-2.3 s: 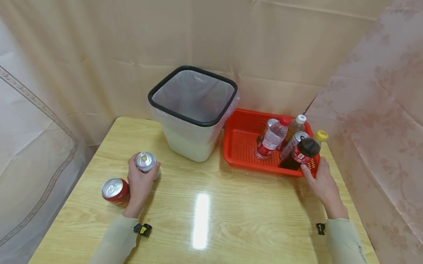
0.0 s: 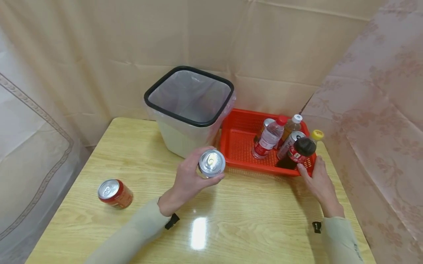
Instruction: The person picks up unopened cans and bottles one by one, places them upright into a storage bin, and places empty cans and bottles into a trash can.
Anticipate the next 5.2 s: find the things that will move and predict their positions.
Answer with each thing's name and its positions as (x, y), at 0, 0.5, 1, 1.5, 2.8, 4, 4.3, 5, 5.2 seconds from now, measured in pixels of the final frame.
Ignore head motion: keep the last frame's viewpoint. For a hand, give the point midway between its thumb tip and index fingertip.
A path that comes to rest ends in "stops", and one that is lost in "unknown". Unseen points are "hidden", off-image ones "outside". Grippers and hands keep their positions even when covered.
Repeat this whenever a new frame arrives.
silver and red can with gold tab: (211, 164) (234, 158) (258, 146) (269, 145) (271, 153) stops
left hand: (219, 163) (241, 156) (265, 144) (275, 142) (271, 150) (253, 153) (236, 155) (189, 155) (173, 153)

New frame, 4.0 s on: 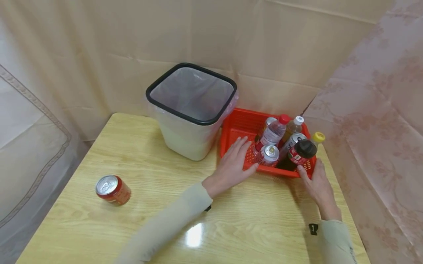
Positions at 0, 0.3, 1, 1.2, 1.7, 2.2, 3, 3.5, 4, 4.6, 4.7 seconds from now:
red-orange soda can: (113, 190) (113, 190) (113, 190) (113, 190) (113, 190) (113, 190) (112, 190) (114, 188) (136, 181) (182, 173) (190, 172)
left hand: (254, 153) (237, 155) (191, 154) (174, 151) (140, 151) (121, 163) (120, 183) (124, 182) (146, 177) (193, 173) (201, 172)

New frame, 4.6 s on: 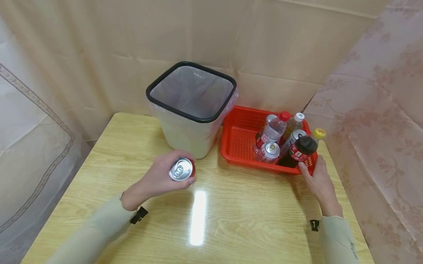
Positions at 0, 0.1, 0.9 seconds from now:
red-orange soda can: (182, 169) (191, 168) (251, 141)
left hand: (194, 171) (201, 169) (258, 139)

